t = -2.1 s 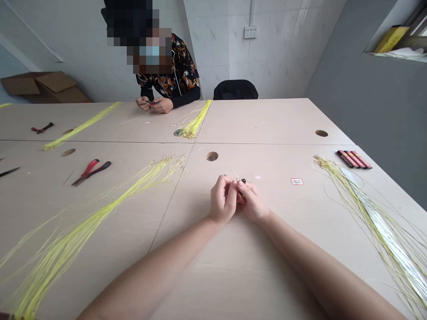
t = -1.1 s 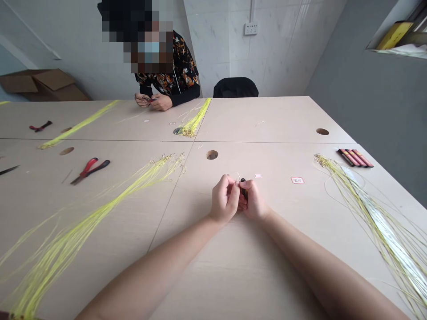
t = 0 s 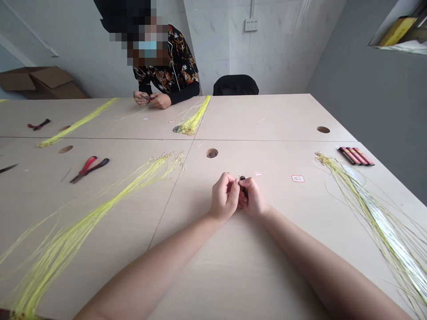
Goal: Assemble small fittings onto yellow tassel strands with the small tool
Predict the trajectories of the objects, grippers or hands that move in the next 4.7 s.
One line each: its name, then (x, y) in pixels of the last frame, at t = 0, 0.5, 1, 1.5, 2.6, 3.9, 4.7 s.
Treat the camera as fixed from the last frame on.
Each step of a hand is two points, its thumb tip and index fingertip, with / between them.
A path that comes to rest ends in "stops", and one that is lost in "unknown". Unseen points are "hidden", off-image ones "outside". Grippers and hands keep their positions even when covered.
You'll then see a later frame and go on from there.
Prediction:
small black and yellow tool: (243, 183) (255, 174) stops
right hand: (239, 183)/(245, 196) (241, 177)/(241, 178) (239, 175)/(239, 180) (240, 174)/(239, 180) (239, 176)/(239, 178) (241, 173)/(239, 176) (243, 175)/(241, 176)

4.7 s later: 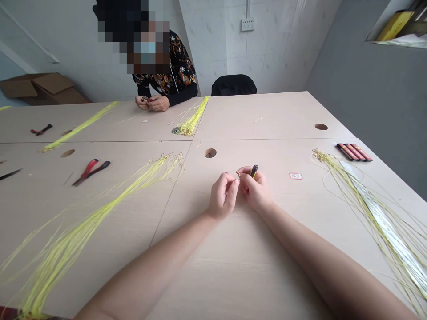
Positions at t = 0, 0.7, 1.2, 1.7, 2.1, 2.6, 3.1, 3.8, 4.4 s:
small black and yellow tool: (253, 172) (253, 173) (252, 174) (253, 174) (253, 175) (252, 175) (252, 175) (247, 180) (247, 180)
left hand: (237, 182)/(235, 188) (239, 182)/(240, 184) (232, 177)/(229, 185) (232, 177)/(228, 186) (232, 177)/(229, 186) (232, 177)/(229, 186) (230, 176)/(226, 185) stops

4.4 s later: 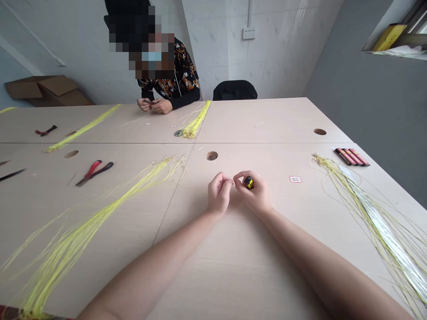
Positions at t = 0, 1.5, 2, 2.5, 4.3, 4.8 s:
small black and yellow tool: (248, 182) hidden hidden (341, 155) (265, 176) (265, 176)
left hand: (230, 180)/(227, 188) (241, 192)/(240, 182) (244, 200)/(247, 192) (243, 203)/(248, 197) unknown

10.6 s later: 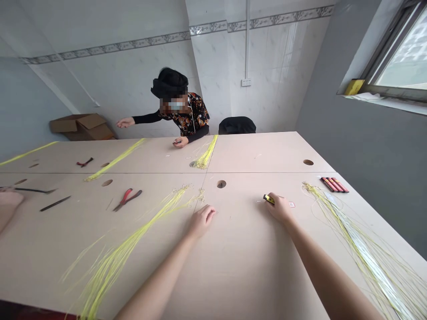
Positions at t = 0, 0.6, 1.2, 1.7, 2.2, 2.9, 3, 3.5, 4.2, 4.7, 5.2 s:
small black and yellow tool: (269, 199) (273, 194) (262, 202) (256, 202) (257, 203) (255, 203) (257, 202) (261, 199) (260, 200) stops
left hand: (212, 212)/(214, 214) (210, 210)/(212, 212) (241, 205)/(241, 206) (243, 207)/(244, 202) (244, 207)/(246, 203) (245, 206)/(245, 204) (246, 206)/(245, 203) (251, 210)/(249, 211) stops
right hand: (268, 202)/(268, 203) (269, 197)/(273, 201) (252, 199)/(257, 207) (249, 204)/(250, 208) (251, 208)/(252, 213) (251, 208)/(252, 212) stops

